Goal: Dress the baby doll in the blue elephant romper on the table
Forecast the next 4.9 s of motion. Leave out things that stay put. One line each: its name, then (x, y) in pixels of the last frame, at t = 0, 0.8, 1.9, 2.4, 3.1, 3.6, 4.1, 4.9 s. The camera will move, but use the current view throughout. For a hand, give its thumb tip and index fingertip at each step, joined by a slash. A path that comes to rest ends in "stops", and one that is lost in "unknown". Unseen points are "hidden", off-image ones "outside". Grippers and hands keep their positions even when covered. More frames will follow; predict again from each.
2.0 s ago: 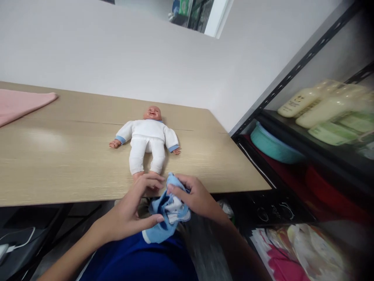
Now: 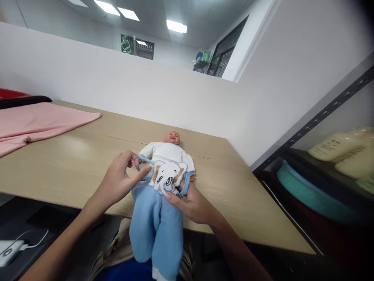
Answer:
blue elephant romper: (161, 207) (157, 217) (155, 222) (152, 214) (155, 217) (159, 202) (163, 190) (171, 191)
left hand: (147, 165)/(137, 166) (152, 207)/(159, 188) (140, 206)/(144, 209) (148, 200)/(145, 194) (146, 205)/(147, 196) (149, 189)/(151, 179) (148, 186)/(151, 180) (172, 179)/(174, 178)
right hand: (163, 194)/(155, 181) (155, 221)/(156, 203) unknown

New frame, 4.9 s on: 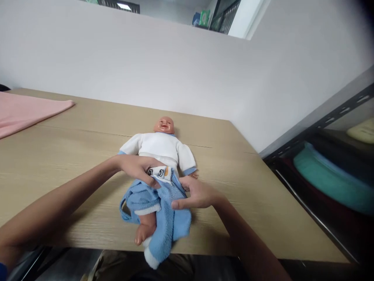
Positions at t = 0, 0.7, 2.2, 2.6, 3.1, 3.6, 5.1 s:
blue elephant romper: (159, 207) (165, 203) (166, 197) (167, 218) (167, 222) (163, 217) (162, 203)
left hand: (160, 190)/(163, 186) (167, 182)/(170, 181) unknown
right hand: (170, 210)/(173, 199) (181, 211)/(175, 197) (179, 196)/(178, 184) (163, 233)/(173, 215) (181, 237)/(184, 224) (176, 227)/(183, 210) (186, 206)/(183, 195)

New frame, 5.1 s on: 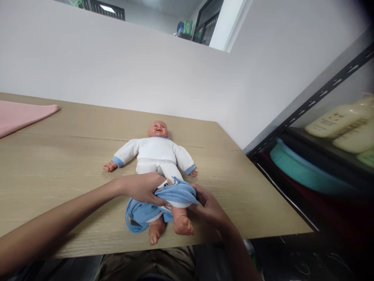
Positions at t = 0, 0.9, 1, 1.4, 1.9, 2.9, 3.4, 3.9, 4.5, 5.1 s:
blue elephant romper: (164, 201) (160, 191) (161, 192) (162, 191) (156, 175) (154, 175) (155, 172) (155, 170) (155, 171) (154, 174)
left hand: (168, 205)/(165, 200) (146, 183)/(145, 182) (144, 180)/(143, 179) (148, 178)/(147, 178) (143, 156)/(142, 158) (139, 156)/(137, 159) (138, 155)/(137, 158) unknown
right hand: (185, 201)/(182, 192) (175, 167)/(175, 168) (174, 171)/(173, 170) (175, 167)/(173, 166) (170, 153)/(171, 154) (171, 156)/(168, 158) (174, 155)/(170, 157) (175, 156)/(170, 159) (178, 155)/(174, 154) (169, 155)/(170, 155)

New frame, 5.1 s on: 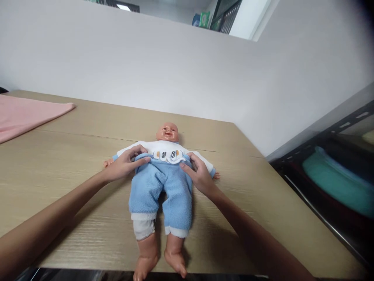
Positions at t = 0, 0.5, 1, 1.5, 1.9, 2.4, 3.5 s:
blue elephant romper: (162, 183) (163, 182) (163, 180) (164, 179) (164, 180) (163, 176) (158, 174)
left hand: (150, 156)/(147, 159) (146, 159)/(144, 162) (142, 154)/(141, 156) (140, 152)/(141, 154) (142, 152)/(144, 153) (140, 156)/(141, 158) unknown
right hand: (180, 162)/(181, 161) (181, 159)/(184, 162) (189, 158)/(183, 158) (184, 159)/(185, 160) (177, 141)/(177, 139) (134, 154)/(125, 152) (144, 144)/(139, 146)

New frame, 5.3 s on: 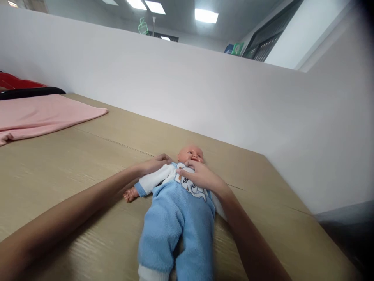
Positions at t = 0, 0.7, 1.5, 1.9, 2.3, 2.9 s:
left hand: (173, 162)/(171, 163) (160, 193)/(153, 200) (159, 179)/(171, 176) (208, 194)/(207, 190) (212, 191)/(211, 191) (218, 200)/(222, 201)
right hand: (177, 169)/(184, 174) (209, 208)/(207, 204) (222, 211)/(223, 207) (234, 216)/(235, 198) (237, 204)/(245, 188) (210, 198)/(212, 189)

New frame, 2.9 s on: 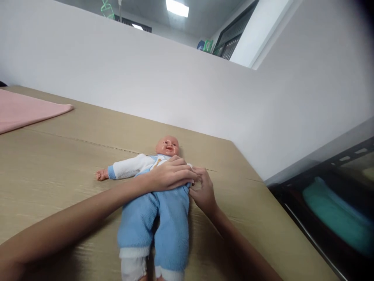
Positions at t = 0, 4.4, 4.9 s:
left hand: (192, 181)/(196, 181) (178, 158)/(178, 156) (174, 161)/(179, 157)

